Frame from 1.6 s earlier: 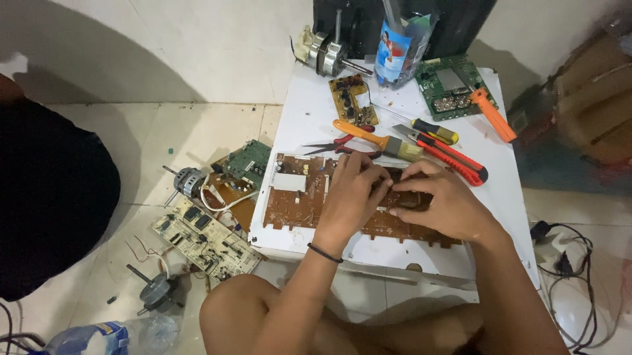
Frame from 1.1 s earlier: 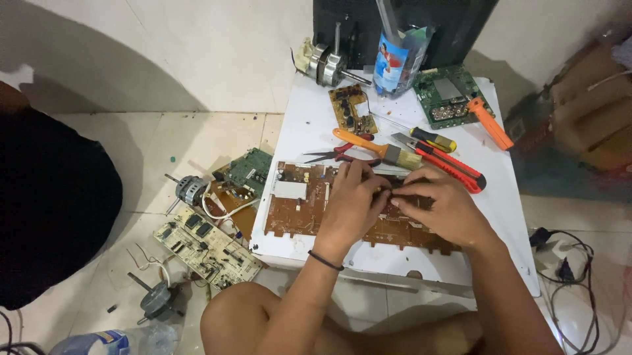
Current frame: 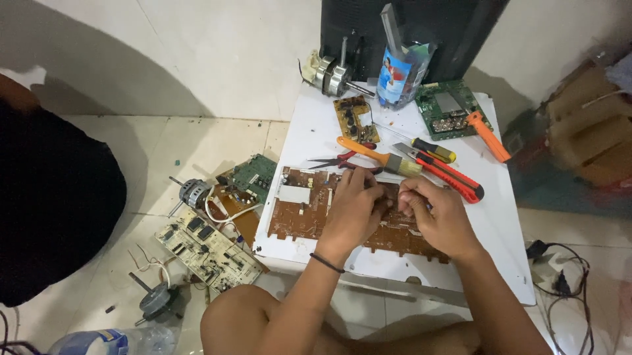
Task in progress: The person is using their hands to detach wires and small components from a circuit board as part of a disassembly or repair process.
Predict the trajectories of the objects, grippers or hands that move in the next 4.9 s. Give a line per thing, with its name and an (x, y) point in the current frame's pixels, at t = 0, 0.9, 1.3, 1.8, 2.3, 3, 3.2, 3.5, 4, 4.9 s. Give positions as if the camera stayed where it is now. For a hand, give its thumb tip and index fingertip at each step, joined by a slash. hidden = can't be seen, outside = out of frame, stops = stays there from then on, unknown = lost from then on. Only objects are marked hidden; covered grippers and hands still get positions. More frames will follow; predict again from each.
left hand: (379, 212)/(384, 201) (388, 206)/(389, 200) (391, 193)/(383, 191) (388, 210)/(391, 205) (391, 204)/(389, 202) (391, 202)/(390, 199) (392, 202)/(388, 198) (389, 197)/(389, 194) (388, 196)/(388, 194) (384, 191)/(387, 191)
right hand: (405, 192)/(400, 198) (413, 192)/(396, 185) (404, 198)/(399, 192) (405, 198)/(397, 193) (403, 198)/(402, 189) (403, 200)/(396, 196) (404, 202)/(399, 198) (406, 201)/(398, 197) (407, 199)/(396, 199) (416, 208)/(401, 190)

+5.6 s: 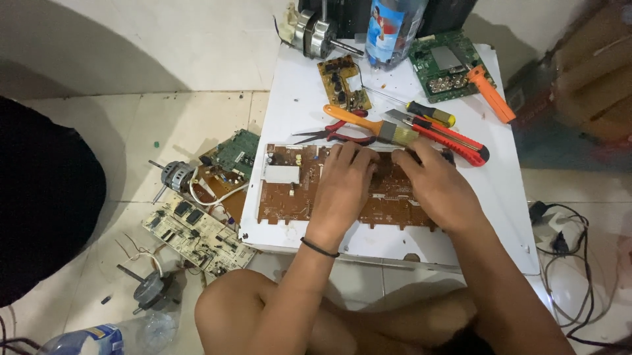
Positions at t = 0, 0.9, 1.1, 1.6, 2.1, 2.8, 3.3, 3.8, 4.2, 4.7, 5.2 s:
left hand: (372, 164)/(377, 161) (372, 186)/(376, 176) (374, 187)/(378, 177) (370, 189)/(384, 183) (372, 189)/(386, 185) (372, 185)/(380, 175) (372, 184)/(378, 170) (369, 179)/(380, 169) (379, 187)/(383, 171) (382, 183)/(387, 176) (394, 167)/(397, 161)
right hand: (413, 174)/(395, 156) (398, 174)/(390, 175) (403, 180)/(390, 177) (406, 196)/(393, 175) (398, 199)/(403, 183) (398, 195)/(391, 188) (399, 189)/(395, 182) (413, 202)/(408, 196) (412, 164)/(404, 164) (412, 152)/(404, 148) (399, 178)/(402, 157)

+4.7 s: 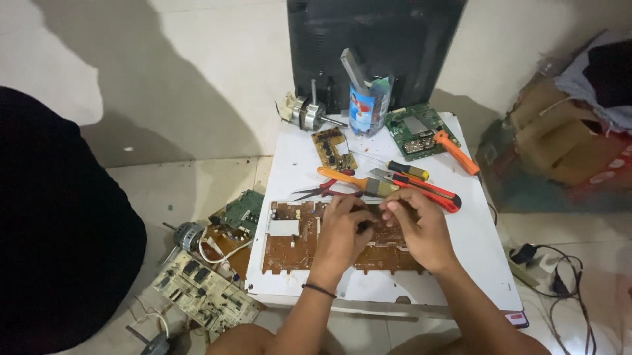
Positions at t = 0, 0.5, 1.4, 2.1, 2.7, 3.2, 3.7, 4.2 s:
left hand: (372, 232)/(375, 225) (380, 217)/(382, 211) (366, 215)/(373, 202) (373, 223)/(373, 219) (372, 220)/(371, 218) (368, 213)/(366, 211) (368, 214)/(364, 212) (365, 210)/(365, 209)
right hand: (394, 204)/(387, 201) (386, 227)/(387, 208) (389, 219)/(378, 213) (389, 217)/(384, 210) (383, 218)/(379, 208) (392, 218)/(386, 212) (391, 219)/(378, 217) (388, 229)/(382, 222)

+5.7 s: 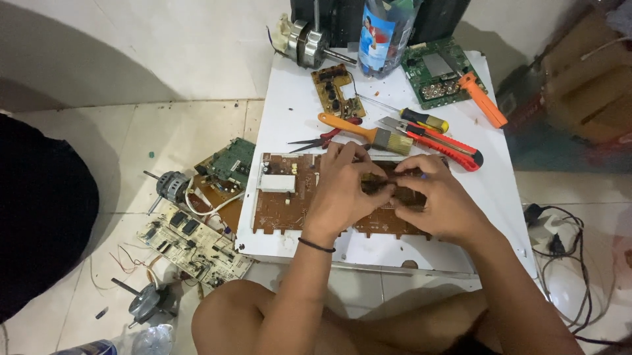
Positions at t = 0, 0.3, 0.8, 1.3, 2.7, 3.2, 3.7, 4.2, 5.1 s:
small thin wire piece: (393, 181) (391, 181) (388, 179) (388, 180) (389, 167) (382, 169) (383, 170) (385, 173) (385, 176)
left hand: (389, 190)/(382, 184) (385, 186)/(383, 183) (383, 181)/(381, 181) stops
right hand: (391, 209)/(395, 188) (391, 208)/(393, 186) (393, 196)/(392, 186) (390, 196)/(393, 187) (398, 161)/(397, 161) (401, 175)/(389, 168) (396, 175)/(390, 168) (395, 180)/(392, 172) (391, 184)/(391, 177)

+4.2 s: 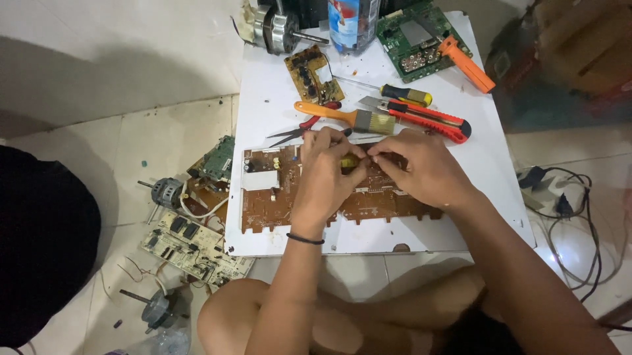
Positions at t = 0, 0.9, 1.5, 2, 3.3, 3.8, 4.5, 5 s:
left hand: (363, 166)/(362, 160) (363, 165)/(361, 162) (361, 163)/(363, 162) (361, 177)/(350, 175) (358, 178)/(355, 176) (366, 179)/(365, 179) (374, 182)/(374, 181) (363, 159)/(367, 151)
right hand: (379, 162)/(376, 154) (376, 166)/(377, 159) (376, 172)/(376, 160) (375, 171)/(375, 161) (377, 170)/(375, 161) (380, 172)/(372, 164) (382, 175)/(378, 172) (381, 166)/(375, 163)

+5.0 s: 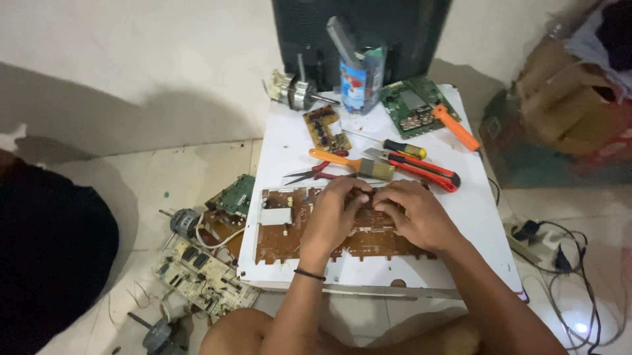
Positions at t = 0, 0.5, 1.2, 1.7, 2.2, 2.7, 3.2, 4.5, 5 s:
left hand: (366, 200)/(370, 193) (368, 212)/(367, 208) (366, 210)/(365, 202) (369, 200)/(370, 196) (368, 187)/(367, 186) (365, 190)/(365, 187) (361, 203)/(359, 197) stops
right hand: (382, 207)/(376, 205) (379, 198)/(377, 192) (380, 199)/(375, 195) (384, 192)/(382, 185) (377, 200)/(373, 202) (381, 205)/(376, 202) (381, 202)/(378, 196) (374, 202)/(375, 195) (375, 208)/(375, 201)

